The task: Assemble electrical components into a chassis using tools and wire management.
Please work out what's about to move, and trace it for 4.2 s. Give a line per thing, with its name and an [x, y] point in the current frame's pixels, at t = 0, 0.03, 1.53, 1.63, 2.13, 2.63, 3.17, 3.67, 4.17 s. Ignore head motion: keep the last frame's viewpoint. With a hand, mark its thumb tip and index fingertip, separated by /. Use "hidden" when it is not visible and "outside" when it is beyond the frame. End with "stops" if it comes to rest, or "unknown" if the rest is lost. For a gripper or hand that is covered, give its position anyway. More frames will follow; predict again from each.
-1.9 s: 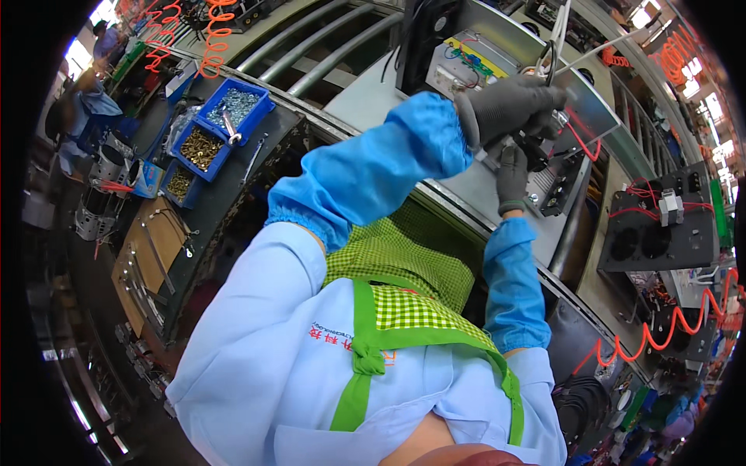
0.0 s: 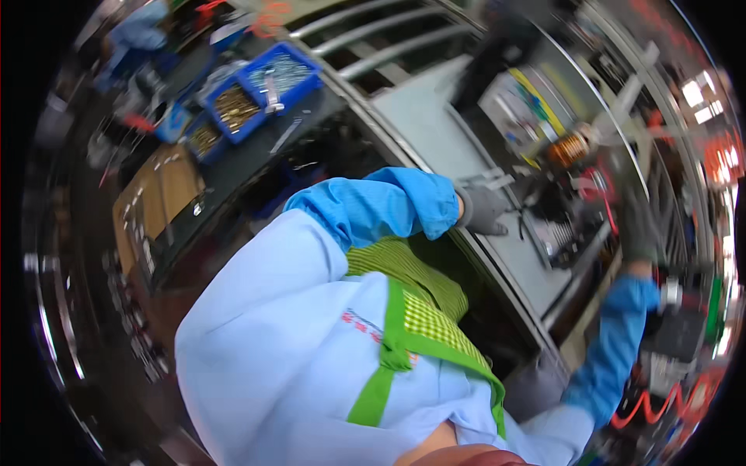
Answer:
long red-handled brush: [138, 123] [138, 123] [186, 69] [300, 116] [524, 274] [544, 262] [537, 266] [546, 260] [451, 215]
left hand: [503, 234]/[498, 211] [495, 229]/[492, 207] [190, 76]/[189, 69] [297, 118]/[301, 108] [543, 278]/[536, 275] [570, 256]/[562, 257] [561, 259]/[554, 261] [569, 257]/[560, 255] [448, 228]/[447, 220]
right hand: [613, 202]/[617, 189] [618, 213]/[624, 202] [595, 234]/[585, 232] [591, 235]/[598, 229] [579, 236]/[590, 237] [581, 233]/[593, 233] [582, 235]/[592, 236] [582, 236]/[591, 236] [581, 253]/[594, 248]

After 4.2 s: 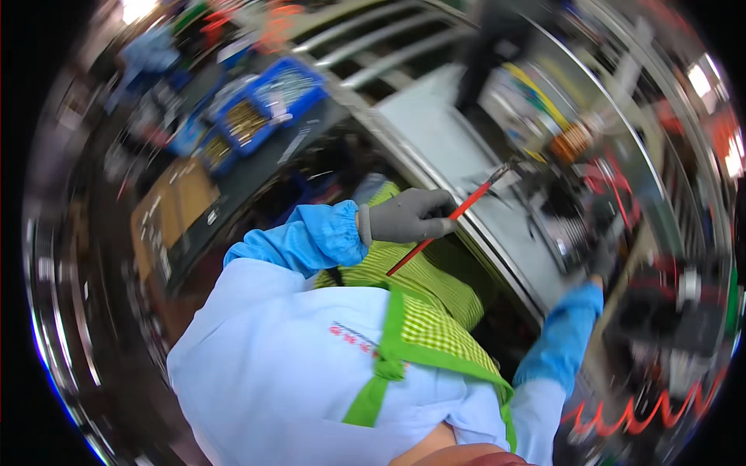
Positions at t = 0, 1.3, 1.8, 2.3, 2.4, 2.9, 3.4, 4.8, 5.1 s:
long red-handled brush: [455, 216] [149, 150] stops
left hand: [450, 228]/[450, 220] [206, 127]/[195, 120] [244, 135]/[243, 134] [344, 154]/[351, 125] [314, 99]/[311, 79] [298, 96]/[300, 95] [172, 149]/[181, 148] [279, 133]/[288, 125] [389, 137]/[397, 137]
right hand: [597, 245]/[610, 239] [497, 154]/[506, 125] [450, 170]/[448, 142] [355, 186]/[341, 178] [366, 196]/[350, 191] [378, 214]/[375, 205] [408, 208]/[399, 211] [366, 194]/[354, 201] [405, 203]/[399, 218]

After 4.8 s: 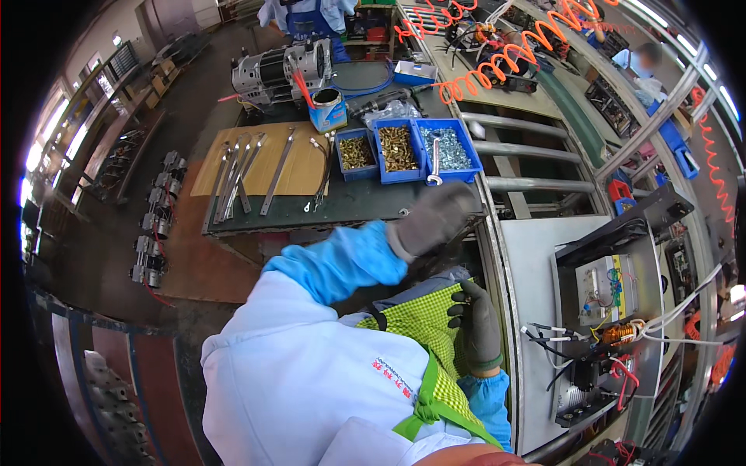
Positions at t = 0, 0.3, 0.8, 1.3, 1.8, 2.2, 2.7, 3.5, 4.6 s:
thin black wire with white connector: hidden [542, 263] [589, 336] [620, 332] [613, 347] [613, 358] [627, 363] [629, 351] [644, 378]
left hand: [459, 202]/[466, 200] [537, 277]/[537, 277] [553, 368]/[554, 363] [611, 383]/[603, 382] [594, 405]/[595, 401] [584, 413]/[584, 410] [614, 409]/[609, 408] [611, 402]/[612, 400] [629, 386]/[630, 375]
right hand: [483, 299]/[464, 292] [507, 326]/[490, 330] [545, 369]/[530, 368] [580, 404]/[596, 400] [587, 430]/[594, 418] [585, 425]/[600, 410] [609, 421]/[619, 418] [607, 409]/[608, 400] [613, 397]/[611, 387]

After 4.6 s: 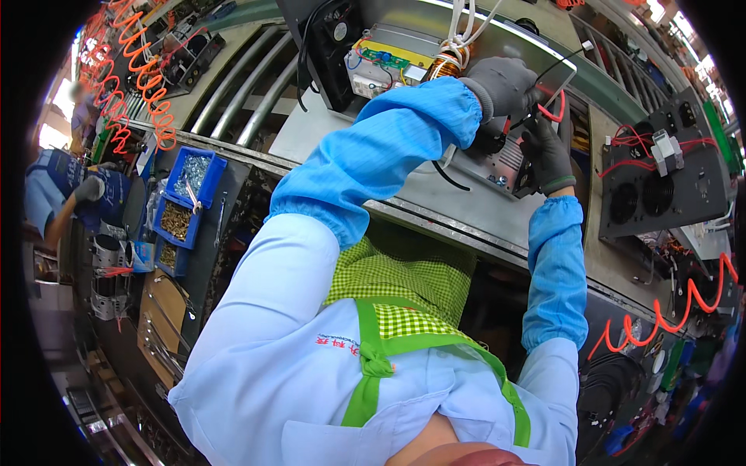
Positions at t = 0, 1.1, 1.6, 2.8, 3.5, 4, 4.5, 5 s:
thin black wire with white connector: [547, 72] [533, 85] [521, 65] [526, 66] [528, 65] [529, 65] [538, 69] [547, 73]
left hand: [537, 96]/[524, 87] [536, 91]/[523, 86] [492, 159]/[493, 151] [496, 132]/[498, 131] [499, 120]/[496, 110] [502, 121]/[501, 108] [493, 123]/[497, 117] [522, 131]/[520, 122]
right hand: [544, 120]/[533, 114] [520, 122]/[509, 126] [517, 116]/[503, 117] [519, 113]/[506, 111] [519, 113]/[505, 107] [519, 112]/[506, 104] [507, 117]/[501, 104] [536, 126]/[526, 120]

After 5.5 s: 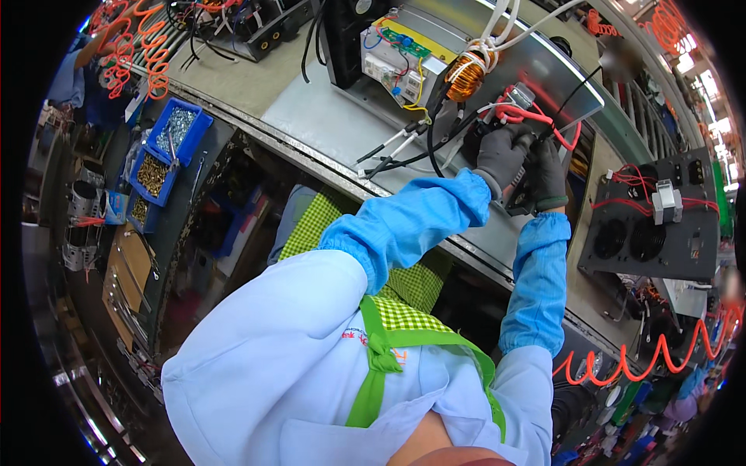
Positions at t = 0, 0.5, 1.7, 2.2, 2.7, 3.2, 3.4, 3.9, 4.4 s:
thin black wire with white connector: [569, 99] hidden [562, 107] [566, 120] [581, 113] [572, 106] [578, 109] [562, 109] [567, 108]
pneumatic screwdriver: hidden hidden hidden [529, 352] [527, 359] [570, 299] [570, 279] [565, 240] [558, 230]
left hand: [531, 140]/[531, 132] [549, 146]/[532, 133] [553, 144]/[529, 134] [547, 147]/[527, 136] [550, 143]/[532, 132] [550, 140]/[527, 134] [550, 139]/[530, 135] [546, 141]/[526, 134] [543, 140]/[522, 137]
right hand: [545, 141]/[536, 133] [534, 141]/[550, 126] [536, 413]/[559, 411] [544, 343]/[567, 348] [541, 360]/[544, 346] [572, 332]/[579, 328] [564, 323]/[580, 305] [567, 278]/[584, 267] [561, 271]/[578, 253]

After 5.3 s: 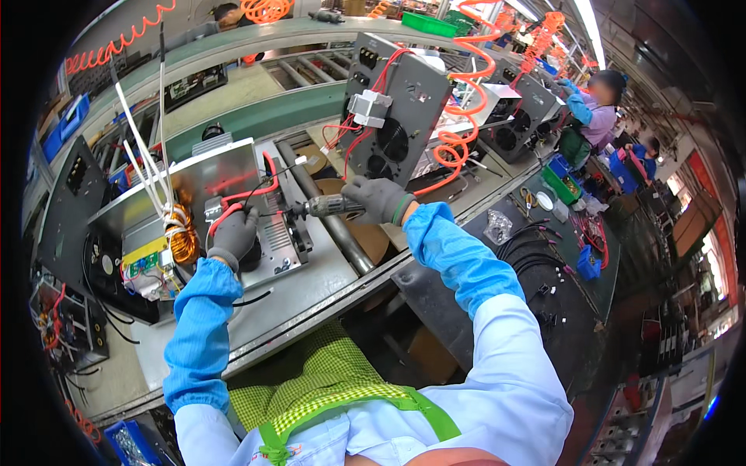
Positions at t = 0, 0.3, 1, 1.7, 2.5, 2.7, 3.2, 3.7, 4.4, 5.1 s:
thin black wire with white connector: [259, 183] [256, 170] [247, 173] [251, 155] [252, 156] [253, 157] [254, 158] [254, 158] [254, 158] hidden
pneumatic screwdriver: [332, 206] [337, 202] [446, 292] [484, 299] [486, 315] [486, 315] [486, 315] [486, 315] [486, 315] hidden
thick black cable with pink ends: hidden hidden hidden hidden hidden hidden hidden hidden [559, 264] [341, 312]
small black component with thin lead: hidden hidden hidden [546, 316] [540, 297] [536, 303] [513, 289] [333, 331] [284, 332] [247, 315]
left hand: [254, 212]/[251, 214] [259, 207]/[257, 212] [239, 186]/[233, 177] [233, 174]/[227, 175] [318, 245]/[334, 214] [372, 297]/[386, 270] [449, 321]/[465, 270] [334, 348]/[336, 321] [293, 326]/[286, 328] [257, 299]/[267, 283]
right hand: [356, 215]/[348, 195] [362, 217]/[356, 193] [459, 277]/[445, 266] [475, 310]/[477, 278] [525, 300]/[536, 303] [521, 316]/[527, 315] [509, 283]/[511, 274] [510, 284]/[523, 285] [577, 247]/[569, 250] [378, 325]/[366, 322]

